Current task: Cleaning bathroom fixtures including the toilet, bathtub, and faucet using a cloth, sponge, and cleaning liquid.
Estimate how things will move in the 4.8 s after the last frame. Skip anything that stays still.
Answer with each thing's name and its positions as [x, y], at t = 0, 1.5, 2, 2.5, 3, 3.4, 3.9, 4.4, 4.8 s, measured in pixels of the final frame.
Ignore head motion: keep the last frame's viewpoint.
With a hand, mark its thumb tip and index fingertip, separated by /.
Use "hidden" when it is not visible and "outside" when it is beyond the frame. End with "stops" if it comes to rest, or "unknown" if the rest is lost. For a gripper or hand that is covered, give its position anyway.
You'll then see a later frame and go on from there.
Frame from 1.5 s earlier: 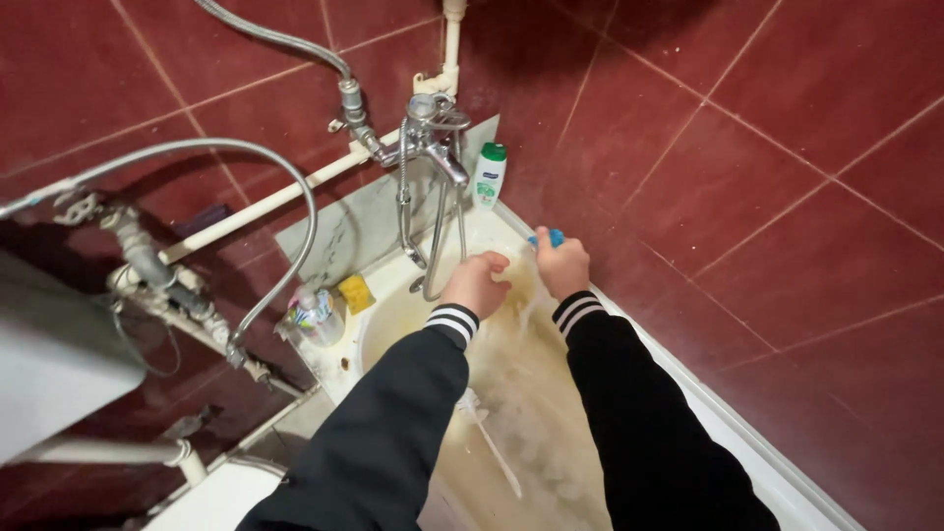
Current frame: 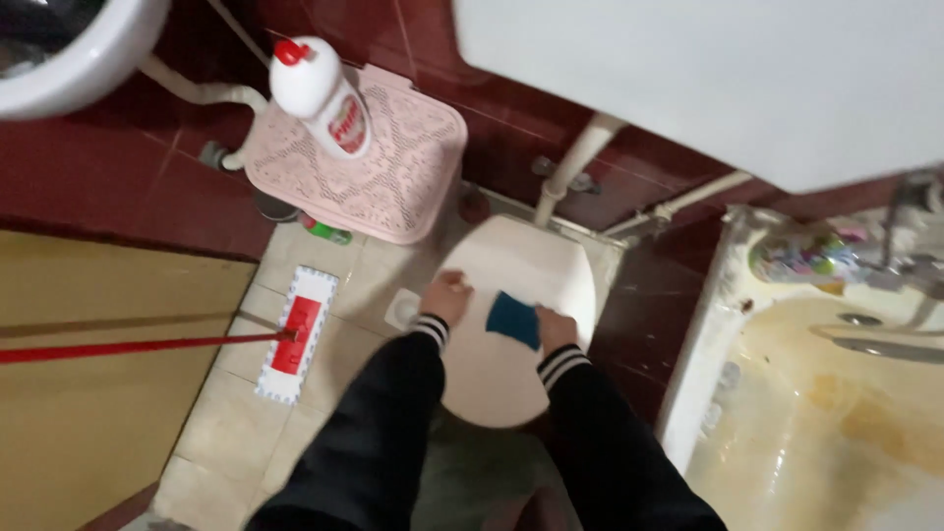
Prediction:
blue cloth: [513, 320] [537, 319] stops
white detergent bottle with red cap: [323, 100] [809, 402] [784, 365] [791, 355] [843, 376] outside outside hidden hidden
yellow sponge: [837, 271] [837, 271] [837, 271] [802, 260] [880, 334] outside outside outside outside
left hand: [467, 283]/[460, 275] [845, 437]/[860, 353] [841, 384]/[817, 331] [850, 365]/[832, 326] [915, 414]/[899, 357] outside outside unknown
right hand: [546, 315]/[545, 310] [807, 419]/[849, 389] [843, 371]/[846, 339] [812, 258]/[834, 252] [860, 319]/[886, 340] outside outside outside outside

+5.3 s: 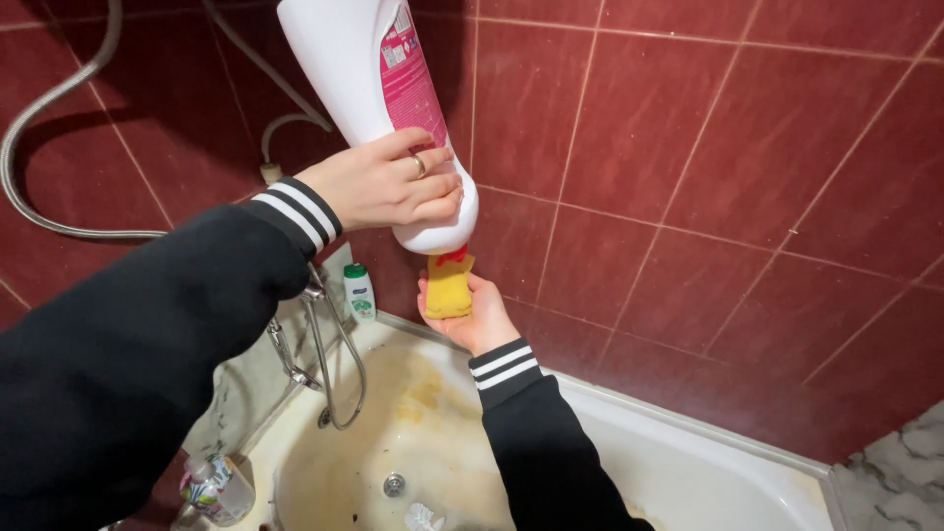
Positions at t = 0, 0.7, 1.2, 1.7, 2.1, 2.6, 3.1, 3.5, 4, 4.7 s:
white detergent bottle with red cap: [383, 111] [365, 128] [347, 159] [350, 297] [328, 403] outside outside outside stops
yellow sponge: [448, 288] [458, 298] [465, 302] [505, 308] [409, 373] outside outside outside outside [342, 296]
left hand: [449, 188]/[455, 187] [442, 193]/[433, 194] [433, 202]/[421, 209] [386, 307]/[381, 263] [361, 402]/[305, 397] outside outside outside outside [331, 360]/[321, 357]
right hand: [458, 273]/[435, 273] [469, 283]/[445, 282] [475, 284]/[451, 286] [525, 274]/[489, 285] [398, 356]/[386, 361] outside outside outside outside [329, 292]/[335, 295]

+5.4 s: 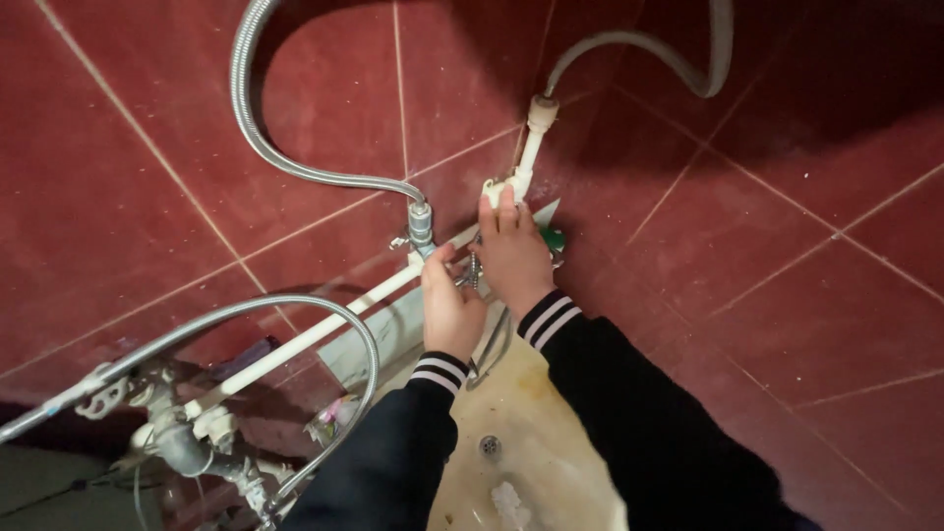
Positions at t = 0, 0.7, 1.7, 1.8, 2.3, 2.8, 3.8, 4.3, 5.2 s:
yellow sponge: [546, 295] [528, 255] [539, 276] [540, 278] [548, 245] [526, 225] [506, 305] [428, 286] [629, 367]
chrome shower head with hose: [466, 360] [466, 360] [466, 360] [466, 360] [466, 360] [466, 360] [461, 342] [449, 449] [478, 374]
left hand: [472, 287]/[456, 245] [479, 274]/[484, 245] [518, 259]/[521, 241] [517, 259]/[522, 239] [514, 266]/[518, 219] [515, 268]/[519, 219] [481, 323]/[445, 305] [429, 348]/[426, 357] [586, 350]/[556, 332]
right hand: [468, 247]/[491, 198] [528, 227]/[536, 241] [523, 299]/[528, 292] [524, 301]/[526, 285] [526, 266]/[527, 251] [523, 232]/[521, 216] [517, 323]/[523, 303] [446, 292]/[441, 279] [641, 375]/[628, 367]

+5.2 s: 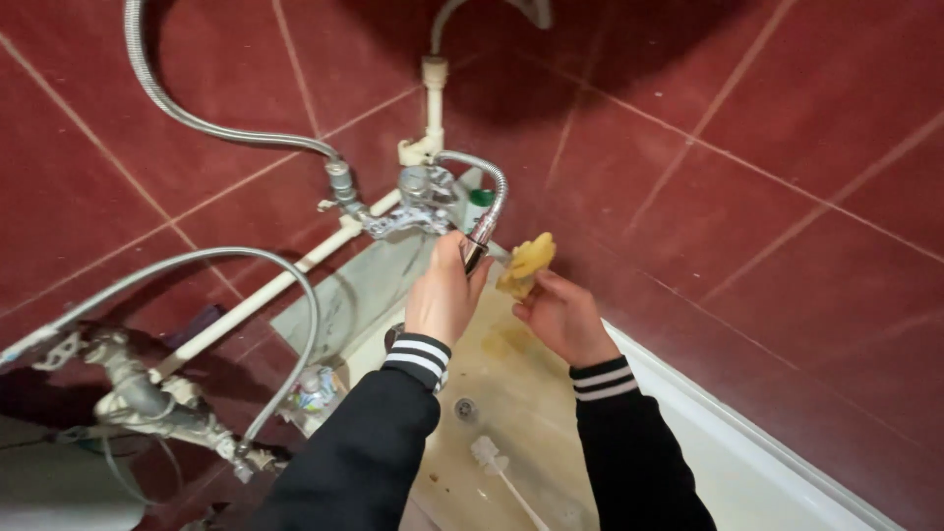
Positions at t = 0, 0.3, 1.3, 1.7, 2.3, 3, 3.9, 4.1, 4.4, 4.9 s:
yellow sponge: [527, 265] [574, 276] [697, 348] [645, 353] [722, 386] [590, 350] [525, 281] [512, 268] [437, 257] [500, 301]
chrome shower head with hose: [420, 317] [431, 352] [594, 445] [635, 410] [559, 416] [592, 456] [456, 408] [460, 410] [433, 411] [463, 424]
left hand: [492, 261]/[468, 252] [543, 296]/[537, 282] [605, 329]/[586, 334] [666, 346]/[639, 355] [524, 322]/[523, 333] [603, 394]/[586, 379] [469, 388]/[451, 369] [471, 384]/[462, 377] [447, 381]/[438, 378] [473, 377]/[466, 378]
right hand: [536, 270]/[526, 266] [579, 272]/[556, 278] [695, 341]/[699, 341] [653, 347]/[639, 349] [710, 389]/[716, 374] [579, 336]/[578, 350] [610, 296]/[614, 292] [502, 277]/[509, 276] [426, 261]/[431, 254] [483, 313]/[499, 296]

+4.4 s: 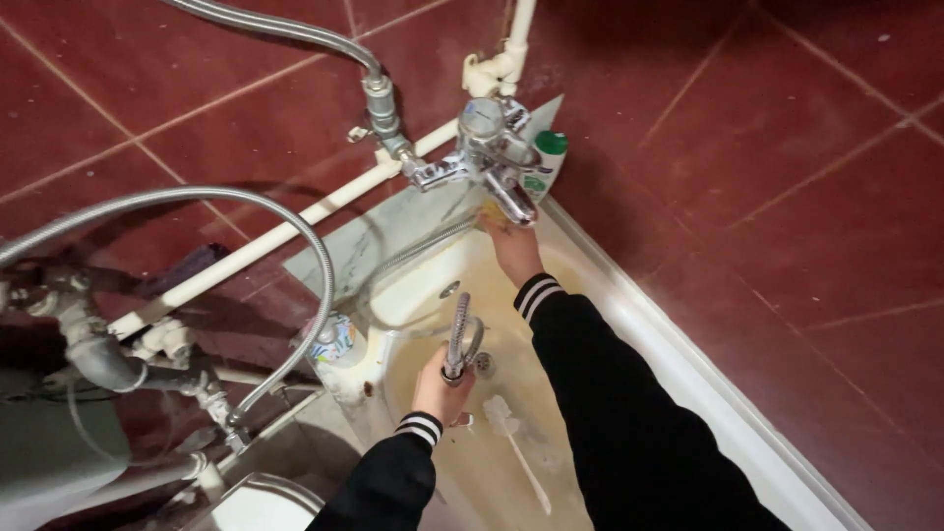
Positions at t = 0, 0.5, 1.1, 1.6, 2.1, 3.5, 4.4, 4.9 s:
yellow sponge: [490, 215] [553, 278] [627, 404] [860, 516] outside [937, 470] [763, 426] hidden
chrome shower head with hose: [456, 401] [487, 421] [607, 502] [731, 524] [834, 503] [847, 373] [787, 273] [610, 264]
left hand: [478, 369]/[467, 361] [508, 367]/[499, 367] [596, 355]/[591, 374] [645, 355]/[649, 390] [680, 374]/[688, 419] [820, 468]/[818, 404] [766, 336]/[743, 347] [647, 298]/[590, 284]
right hand: [476, 218]/[482, 209] [530, 289]/[552, 270] [640, 420]/[647, 388] outside/[841, 493] outside [921, 480]/outside [718, 452]/[738, 412] [606, 387]/[651, 335]

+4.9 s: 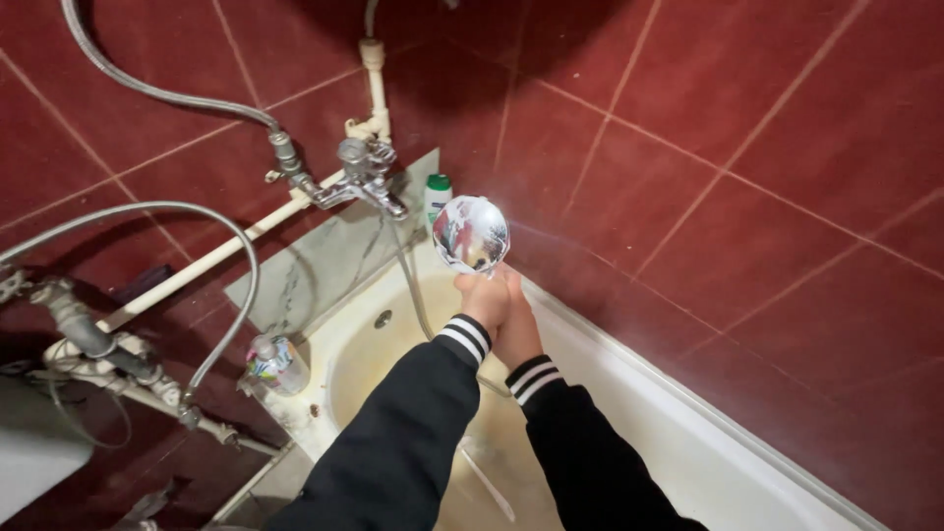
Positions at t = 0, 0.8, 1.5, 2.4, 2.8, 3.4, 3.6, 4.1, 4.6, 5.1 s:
yellow sponge: hidden hidden hidden hidden hidden [411, 256] [408, 299] [357, 330] [317, 324] [317, 324]
chrome shower head with hose: [470, 236] [424, 271] [413, 260] [422, 252] [409, 250] [380, 286] [376, 314] [397, 385] [386, 352] [426, 250]
left hand: [512, 264]/[477, 270] [384, 187]/[360, 159] [377, 163]/[372, 147] [410, 243]/[408, 242] [417, 246]/[409, 245] [384, 273]/[378, 283] [376, 305]/[373, 315] [407, 371]/[403, 373] [384, 351]/[380, 355] [426, 242]/[417, 247]
right hand: [469, 305]/[494, 266] [411, 309]/[423, 299] [417, 261]/[429, 269] [403, 277]/[422, 259] [404, 283]/[417, 257] [410, 232]/[409, 235] [408, 279]/[409, 281] [355, 330]/[369, 324] [380, 313]/[380, 310] [433, 280]/[433, 247]

